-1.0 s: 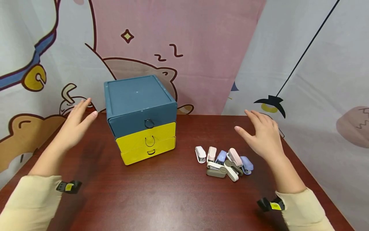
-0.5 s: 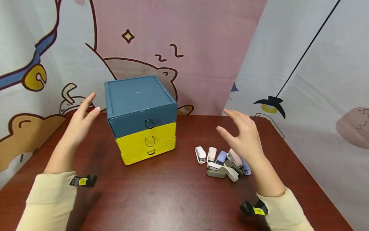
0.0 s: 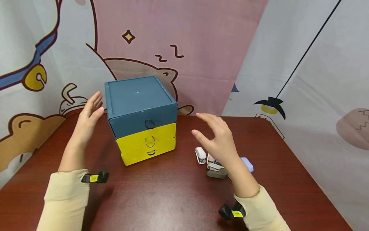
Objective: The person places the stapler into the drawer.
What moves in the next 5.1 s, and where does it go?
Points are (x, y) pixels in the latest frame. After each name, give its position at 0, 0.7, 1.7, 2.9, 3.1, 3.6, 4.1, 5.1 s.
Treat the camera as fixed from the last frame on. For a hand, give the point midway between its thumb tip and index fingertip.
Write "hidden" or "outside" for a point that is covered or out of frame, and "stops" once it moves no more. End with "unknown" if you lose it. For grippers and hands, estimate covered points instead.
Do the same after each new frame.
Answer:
teal blue drawer: (144, 121) (144, 121) (144, 121) (151, 139) stops
right hand: (199, 124) (168, 128) (153, 131) (162, 159) (163, 158) (187, 157) (211, 147) (215, 154)

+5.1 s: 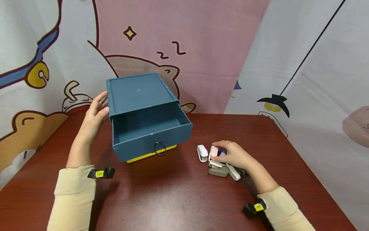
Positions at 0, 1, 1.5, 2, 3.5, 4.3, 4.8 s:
pale pink mini stapler: (213, 153) (213, 137) (203, 112) (177, 108) (170, 124) stops
right hand: (217, 152) (216, 135) (208, 109) (183, 105) (181, 113) (205, 134) (205, 145)

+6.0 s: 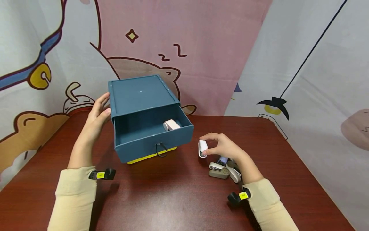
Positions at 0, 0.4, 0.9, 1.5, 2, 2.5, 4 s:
white mini stapler: (202, 149) (204, 143) (206, 137) (205, 122) (190, 111) (170, 112) (152, 130)
right hand: (205, 146) (206, 141) (209, 133) (209, 117) (194, 107) (172, 108) (168, 115)

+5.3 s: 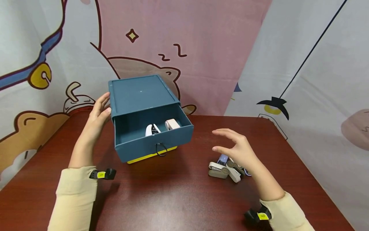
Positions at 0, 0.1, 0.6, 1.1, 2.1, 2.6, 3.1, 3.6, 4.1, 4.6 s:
lavender blue mini stapler: (223, 158) (223, 158) (223, 158) (223, 158) (224, 157) (224, 152) (221, 148) (218, 144) (208, 136) (182, 125)
right hand: (217, 141) (220, 142) (226, 145) (227, 152) (227, 156) (228, 149) (226, 144) (223, 141) (215, 132) (189, 121)

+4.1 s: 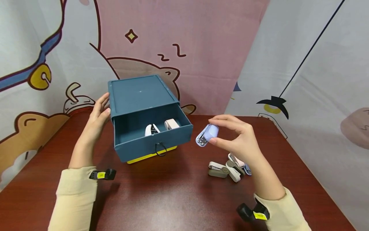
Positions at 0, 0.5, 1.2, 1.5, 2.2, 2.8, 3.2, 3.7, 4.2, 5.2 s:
teal blue drawer: (153, 138) (153, 138) (153, 138) (153, 138) (153, 138) (153, 138) (153, 138) (153, 138) (152, 135) (145, 119)
lavender blue mini stapler: (207, 135) (181, 124) (150, 120) (142, 122) (139, 134) (139, 134) (139, 134) (139, 134) (139, 134) hidden
right hand: (215, 132) (188, 121) (154, 115) (144, 118) (136, 126) (149, 124) (165, 140) (166, 156) (164, 154) (155, 129)

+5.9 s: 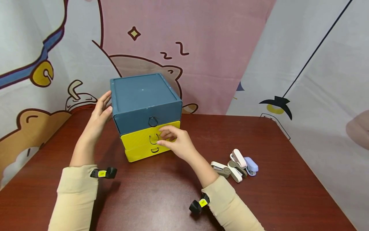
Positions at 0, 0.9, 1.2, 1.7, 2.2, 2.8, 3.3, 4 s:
yellow drawer: (150, 137) (154, 143) (156, 150) (158, 156) stops
right hand: (162, 137) (162, 154) (165, 164) (166, 174) (169, 174) (204, 166) (218, 167) (218, 171)

